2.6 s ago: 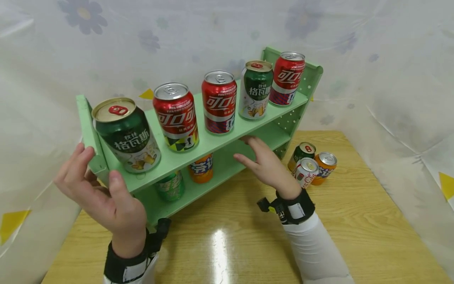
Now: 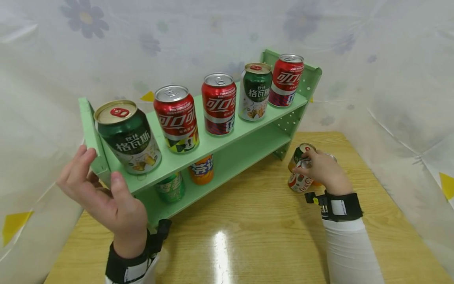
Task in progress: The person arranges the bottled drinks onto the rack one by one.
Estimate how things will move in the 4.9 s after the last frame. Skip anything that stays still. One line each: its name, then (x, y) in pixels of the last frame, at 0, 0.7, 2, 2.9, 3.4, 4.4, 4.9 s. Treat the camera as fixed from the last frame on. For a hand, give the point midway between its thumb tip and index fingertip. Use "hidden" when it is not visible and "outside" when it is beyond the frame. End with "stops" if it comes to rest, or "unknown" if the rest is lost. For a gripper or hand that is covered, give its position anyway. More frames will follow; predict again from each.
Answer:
white Coca-Cola can: (300, 178) (300, 176) (298, 179) (292, 171) (287, 158) (268, 147) (264, 146)
right hand: (300, 163) (300, 168) (301, 174) (294, 164) (288, 151) (268, 138) (264, 134)

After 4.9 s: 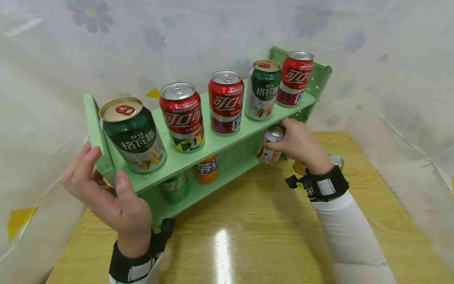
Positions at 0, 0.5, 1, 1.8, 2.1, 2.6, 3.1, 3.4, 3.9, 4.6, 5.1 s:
white Coca-Cola can: (270, 146) (268, 144) (263, 143) (259, 140) (261, 137) (261, 137) (260, 138) (259, 138) (257, 139) (245, 145) (235, 151)
right hand: (270, 133) (268, 130) (262, 126) (260, 122) (263, 128) (264, 130) (263, 132) (263, 132) (261, 134) (248, 141) (238, 147)

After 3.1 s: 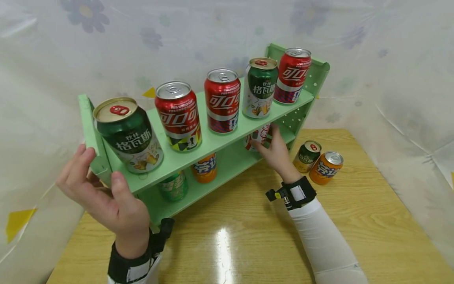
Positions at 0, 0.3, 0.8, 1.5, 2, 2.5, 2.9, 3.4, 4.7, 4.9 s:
white Coca-Cola can: (258, 136) (258, 137) (256, 138) (244, 144) (235, 150) (230, 153) stops
right hand: (261, 130) (261, 131) (260, 132) (246, 140) (236, 146) (231, 149) unknown

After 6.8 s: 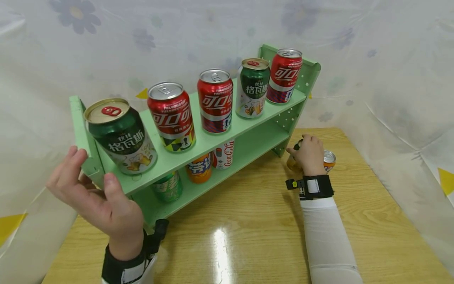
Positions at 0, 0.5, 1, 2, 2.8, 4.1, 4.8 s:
green and gold kvass can: (294, 156) (296, 155) (296, 154) (296, 149) (278, 144) (258, 145) (258, 143)
right hand: (299, 143) (300, 146) (300, 147) (299, 137) (280, 132) (259, 136) (261, 133)

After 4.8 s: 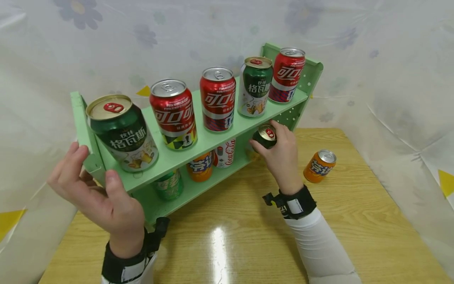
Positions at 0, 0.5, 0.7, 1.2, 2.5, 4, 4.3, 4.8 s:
green and gold kvass can: (262, 142) (259, 141) (258, 140) (258, 140) (252, 140) (250, 142) stops
right hand: (262, 132) (261, 131) (261, 134) (262, 138) (256, 135) (253, 135) (253, 135) (265, 135)

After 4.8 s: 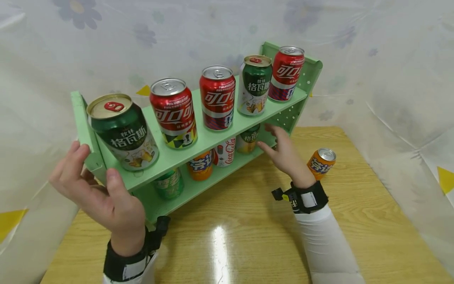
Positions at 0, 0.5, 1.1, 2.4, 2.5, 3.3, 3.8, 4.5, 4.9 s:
orange Fanta can: (321, 163) (321, 163) (321, 163) (320, 165) (320, 165) (311, 142) (295, 127) (281, 127) (275, 126)
right hand: (265, 134) (300, 136) (330, 147) (324, 160) (323, 160) (312, 137) (297, 123) (282, 120) (276, 119)

